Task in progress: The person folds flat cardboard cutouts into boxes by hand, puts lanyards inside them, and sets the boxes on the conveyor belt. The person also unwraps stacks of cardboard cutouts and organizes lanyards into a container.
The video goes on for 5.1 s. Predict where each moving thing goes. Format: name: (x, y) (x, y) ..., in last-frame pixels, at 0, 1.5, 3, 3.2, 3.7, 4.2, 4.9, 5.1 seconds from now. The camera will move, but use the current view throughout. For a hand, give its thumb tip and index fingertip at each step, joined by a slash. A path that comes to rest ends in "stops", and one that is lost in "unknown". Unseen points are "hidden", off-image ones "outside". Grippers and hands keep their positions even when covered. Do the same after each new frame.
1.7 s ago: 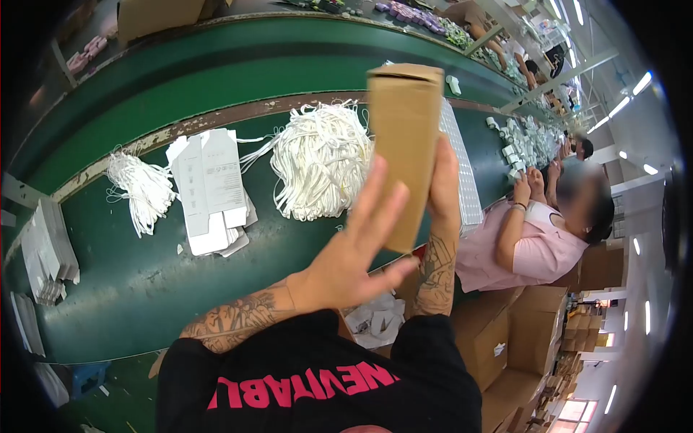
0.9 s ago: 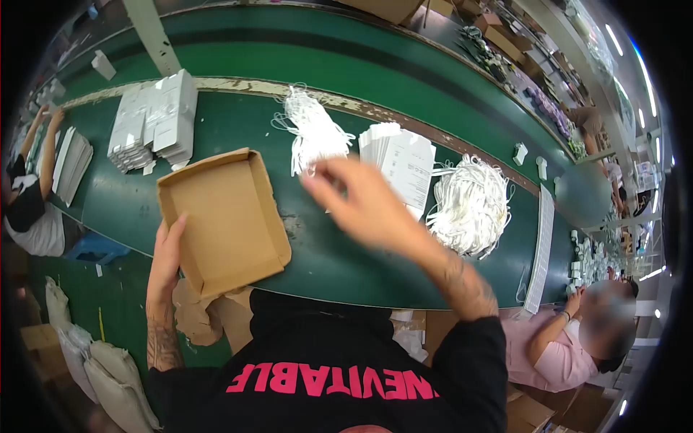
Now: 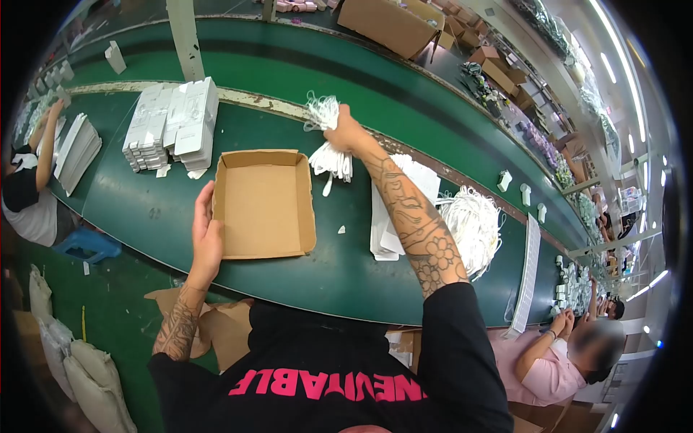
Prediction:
shallow brown cardboard tray: (264, 206) (286, 163) (271, 153) stops
bundle of white lanyards: (329, 143) (276, 157) (263, 149) stops
small handful of white lanyards: hidden hidden (521, 253) (516, 255) (479, 286) stops
white folding carton: (414, 195) (414, 195) (414, 195) (414, 195) (414, 195) (420, 202) (416, 170) (462, 172)
left hand: (220, 223)/(214, 180) (273, 186)/(267, 185) (355, 235)/(362, 230) (387, 269)/(394, 265) (421, 269)/(424, 260) (390, 234)/(404, 206) (433, 183)/(423, 149) (460, 183)/(452, 149)
right hand: (326, 131)/(339, 111) (567, 174)/(559, 166) (529, 248)/(522, 247) (516, 259)/(513, 257) (501, 275)/(503, 272) (431, 198)/(432, 204) (476, 203)/(484, 180) (488, 183)/(484, 158)

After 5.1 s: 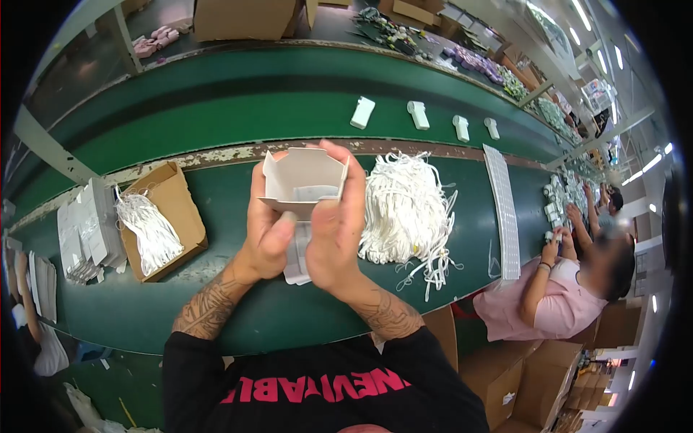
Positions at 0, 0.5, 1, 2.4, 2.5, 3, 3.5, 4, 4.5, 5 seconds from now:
white folding carton: (304, 184) (278, 184) (271, 204) (240, 111) (229, 86) (225, 102) stops
white folding carton: hidden hidden hidden hidden hidden hidden (328, 204) (328, 204) (328, 204) (312, 205)
single white lanyard: hidden hidden hidden hidden hidden (475, 177) (234, 46) (207, 62) hidden hidden
left hand: (291, 212)/(282, 158) (301, 217)/(267, 177) (293, 246)/(256, 183) (268, 149)/(257, 124) (254, 107)/(243, 89) (222, 95)/(206, 78) (319, 259)/(321, 238) (315, 256)/(322, 238) (313, 254)/(312, 226) (302, 255)/(295, 233)
right hand: (320, 202)/(327, 148) (303, 173)/(286, 113) (270, 205)/(248, 157) (367, 215)/(381, 185) (466, 206)/(468, 203) (481, 172)/(474, 169) (236, 39)/(237, 44) (202, 59)/(205, 62) (332, 214)/(355, 203) (327, 192)/(330, 195)

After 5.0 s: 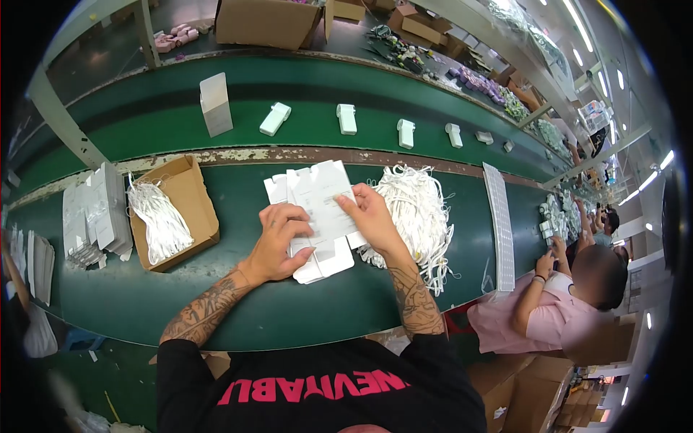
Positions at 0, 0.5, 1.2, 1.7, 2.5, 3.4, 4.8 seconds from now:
white folding carton: (327, 206) (277, 180) (300, 175) (298, 190) (314, 207) (316, 99) (228, 95)
single white lanyard: hidden hidden hidden hidden hidden (444, 236) (258, 56)
left hand: (315, 252)/(310, 231) (310, 213)/(309, 148) (319, 206)/(293, 173) (320, 239)/(295, 173) (334, 243)/(307, 190) (319, 109)/(304, 85) (316, 235)/(318, 201)
right hand: (341, 195)/(343, 199) (322, 196)/(343, 158) (321, 164)/(301, 121) (299, 196)/(293, 134) (327, 189)/(298, 177) (450, 229)/(453, 234) (287, 27)/(283, 24)

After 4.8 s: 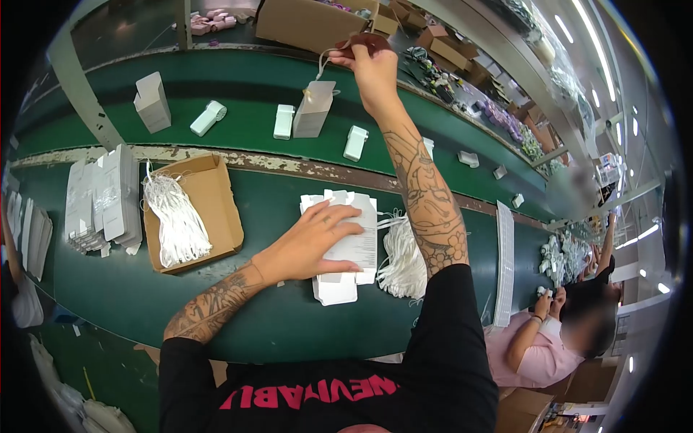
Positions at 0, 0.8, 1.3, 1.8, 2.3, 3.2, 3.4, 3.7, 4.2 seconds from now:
white folding carton: (352, 238) (352, 238) (352, 238) (361, 238) (345, 220) (343, 209) (350, 215) (372, 241) (336, 245)
single white lanyard: (321, 67) (292, 154) (295, 132) (284, 197) stops
left hand: (353, 266)/(360, 232) (288, 170)/(289, 162) (285, 143)/(281, 143) (301, 195)/(295, 174) (395, 249)/(366, 163) (392, 236)/(364, 175) (385, 240)/(371, 189) (411, 281)/(415, 247) (396, 300)/(397, 263)
right hand: (354, 43)/(350, 38) (330, 90)/(335, 84) (406, 246)/(408, 241) (381, 247)/(382, 243) (413, 266)/(406, 206) (433, 242)/(402, 190) (404, 236)/(393, 189) (417, 248)/(416, 197) (407, 260)/(399, 190)

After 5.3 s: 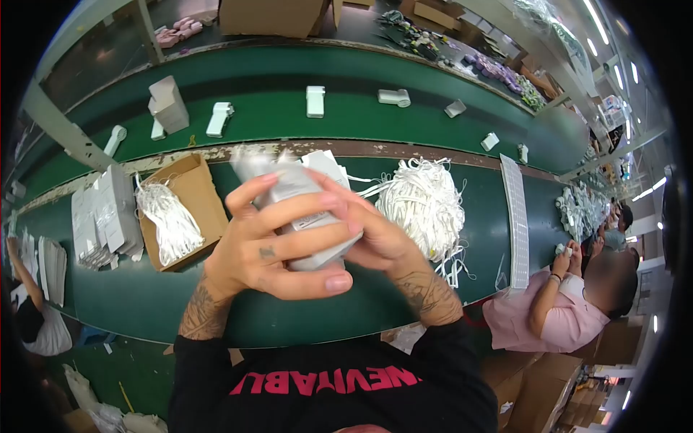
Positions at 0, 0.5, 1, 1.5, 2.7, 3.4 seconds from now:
white folding carton: (300, 211) (332, 101) (295, 93) stops
single white lanyard: hidden hidden (455, 255) (481, 211) (288, 59) hidden
left hand: (338, 266)/(335, 259) (312, 227)/(309, 206) (326, 239)/(334, 210) (324, 239)/(333, 212) (241, 144)/(245, 155) (257, 177)/(252, 153)
right hand: (335, 189)/(304, 170) (342, 123)/(346, 98) (461, 251)/(467, 249) (495, 188)/(493, 189) (309, 15)/(309, 17) (316, 146)/(341, 132)

